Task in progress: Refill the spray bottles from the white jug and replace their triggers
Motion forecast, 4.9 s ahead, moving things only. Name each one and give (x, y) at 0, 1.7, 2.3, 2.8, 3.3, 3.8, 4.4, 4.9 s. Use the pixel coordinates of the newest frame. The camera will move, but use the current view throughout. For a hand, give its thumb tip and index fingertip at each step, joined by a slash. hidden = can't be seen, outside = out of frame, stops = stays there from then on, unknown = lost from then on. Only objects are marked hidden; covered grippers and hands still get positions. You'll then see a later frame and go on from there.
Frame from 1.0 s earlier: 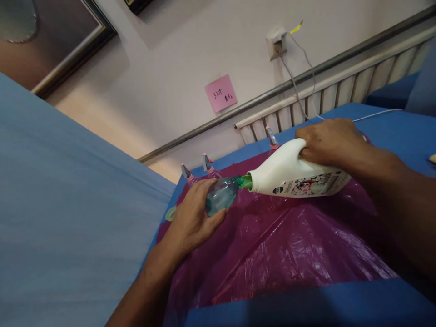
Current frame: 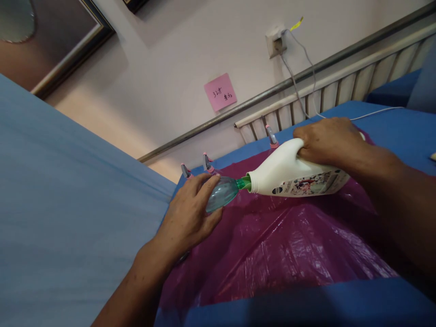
teal spray bottle: (223, 193) (224, 191) (224, 191) (225, 190) (225, 190) (227, 189) (232, 189) (234, 188)
left hand: (219, 206)/(225, 177) (217, 204)/(224, 175) (218, 203)/(224, 174) (216, 203)/(224, 174) (214, 203)/(227, 174) (215, 199)/(230, 175) (212, 193)/(235, 173) (212, 192)/(236, 171)
right hand: (298, 147)/(300, 145) (293, 150)/(295, 148) (296, 147)/(298, 146) (293, 147)/(298, 146) (290, 151)/(296, 148) (288, 151)/(295, 148) (292, 152)/(294, 149) (293, 151)/(295, 148)

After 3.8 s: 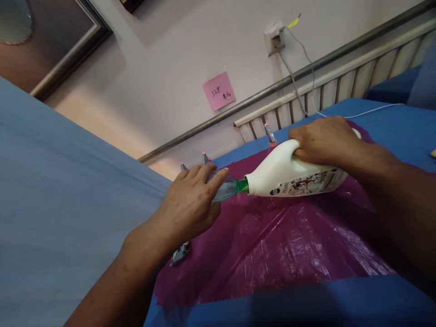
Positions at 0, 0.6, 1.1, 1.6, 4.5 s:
white jug with green spout: (295, 173) (295, 173) (295, 173) (309, 163) (344, 146)
teal spray bottle: (226, 189) (231, 188) (233, 188) (228, 182) (254, 203)
grey and green spray trigger: (180, 255) (180, 255) (180, 255) hidden (160, 215)
left hand: (214, 198)/(228, 175) (211, 193)/(234, 173) (211, 192)/(234, 171) (232, 195)/(224, 163) (259, 202)/(251, 191)
right hand: (287, 150)/(294, 147) (290, 151)/(293, 148) (292, 150)/(293, 147) (311, 138)/(313, 138) (189, 208)/(178, 199)

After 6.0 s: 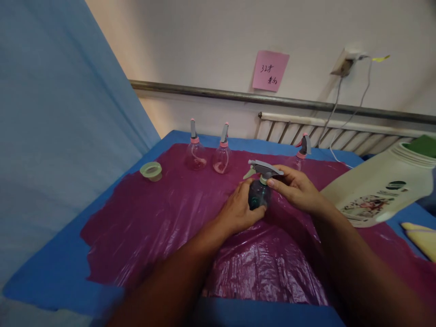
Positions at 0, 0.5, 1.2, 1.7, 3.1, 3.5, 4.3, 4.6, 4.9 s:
teal spray bottle: (258, 194) (258, 195) (259, 198) (261, 196) (259, 198) (259, 199) (261, 197) (255, 180) (245, 165)
grey and green spray trigger: (264, 170) (267, 167) (268, 167) (271, 166) (271, 166) (270, 167) (269, 168) (270, 147) (252, 139)
left hand: (263, 208)/(257, 182) (263, 208)/(257, 183) (261, 207)/(261, 173) (262, 207)/(260, 171) (261, 207)/(259, 171) (261, 207)/(260, 171) (262, 209)/(259, 173) (256, 197)/(246, 173) (251, 197)/(252, 191)
right hand: (266, 182)/(263, 174) (264, 188)/(269, 178) (255, 185)/(265, 176) (262, 184)/(261, 158) (262, 186)/(264, 149) (261, 185)/(263, 151) (264, 188)/(264, 155) (262, 163)/(267, 144) (248, 150)/(251, 137)

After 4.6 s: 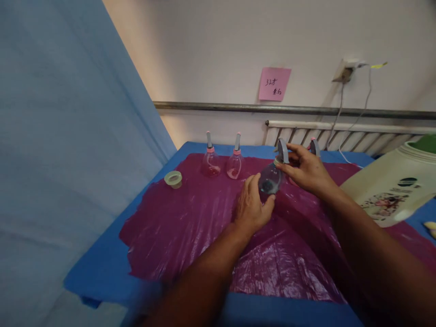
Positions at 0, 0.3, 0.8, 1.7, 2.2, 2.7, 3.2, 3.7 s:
teal spray bottle: (270, 182) (258, 169) stops
grey and green spray trigger: (282, 151) (263, 145) stops
pink spray bottle: (307, 167) (307, 167) (301, 174) (277, 202) stops
grey and pink spray trigger: (314, 147) (314, 147) (315, 144) (289, 173) (283, 177) stops
left hand: (271, 198)/(261, 175) (266, 199)/(267, 193) (267, 199)/(269, 194) (285, 210)/(277, 179) (284, 211)/(279, 175) stops
right hand: (275, 166)/(278, 148) (260, 155)/(261, 143) (304, 145)/(316, 128) (279, 185)/(282, 178) (278, 190)/(287, 174) (279, 192)/(290, 167) stops

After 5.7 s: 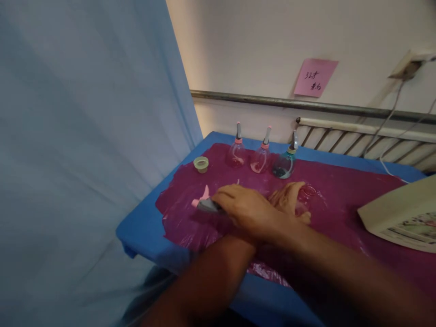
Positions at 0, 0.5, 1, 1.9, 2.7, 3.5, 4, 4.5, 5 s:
white jug with green spout: (405, 215) (405, 215) (405, 215) hidden hidden (375, 183) (363, 186) (357, 187) (356, 188)
pink spray bottle: (304, 200) (302, 199) (299, 199) (305, 196) (305, 197) (301, 196) (306, 197) (299, 193) (277, 177)
grey and pink spray trigger: (207, 204) (200, 212) (211, 203) stops
left hand: (314, 215)/(310, 187) (307, 218)/(304, 182) (307, 209)/(297, 176) (280, 153)/(279, 155) (304, 196)/(287, 166) (302, 212)/(292, 185) (308, 212)/(298, 184) (300, 202)/(286, 181) (278, 182)/(262, 168)
right hand: (224, 204)/(211, 205) (209, 209)/(209, 209) (325, 204)/(324, 183) unknown

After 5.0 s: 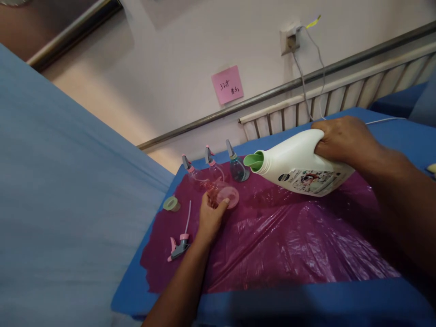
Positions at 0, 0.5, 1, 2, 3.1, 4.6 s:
white jug with green spout: (303, 164) (300, 169) (304, 172) (301, 174) stops
left hand: (229, 198)/(218, 189) (223, 207)/(210, 182) (225, 208)/(214, 185) (223, 205)/(221, 179) (216, 205)/(225, 177) (214, 202)/(223, 175)
right hand: (309, 142)/(312, 142) (305, 146)/(309, 145) (308, 147)/(311, 147) (301, 149)/(307, 149) (299, 155)/(302, 151) (301, 153)/(300, 150)

